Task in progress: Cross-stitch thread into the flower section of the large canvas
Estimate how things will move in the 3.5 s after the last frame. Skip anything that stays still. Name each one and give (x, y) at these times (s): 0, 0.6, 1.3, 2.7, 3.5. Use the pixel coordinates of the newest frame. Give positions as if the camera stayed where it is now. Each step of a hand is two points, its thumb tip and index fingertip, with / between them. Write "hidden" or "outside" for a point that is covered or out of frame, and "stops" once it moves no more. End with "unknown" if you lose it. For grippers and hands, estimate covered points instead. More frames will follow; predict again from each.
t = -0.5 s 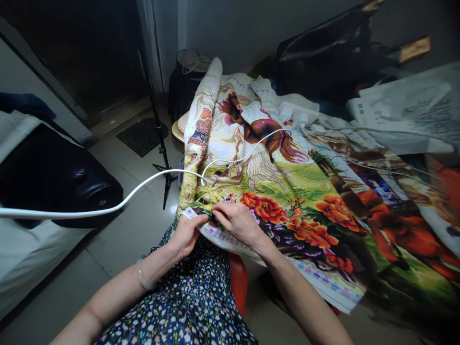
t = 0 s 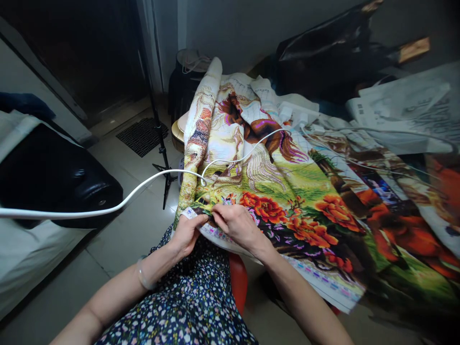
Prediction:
needle with yellow-green thread: (208, 211) (205, 208) (200, 205) (203, 204) (201, 208)
right hand: (214, 213)/(215, 218) (210, 209)/(211, 213) (200, 205)/(208, 209) (205, 202)/(210, 208) (203, 206)/(208, 209)

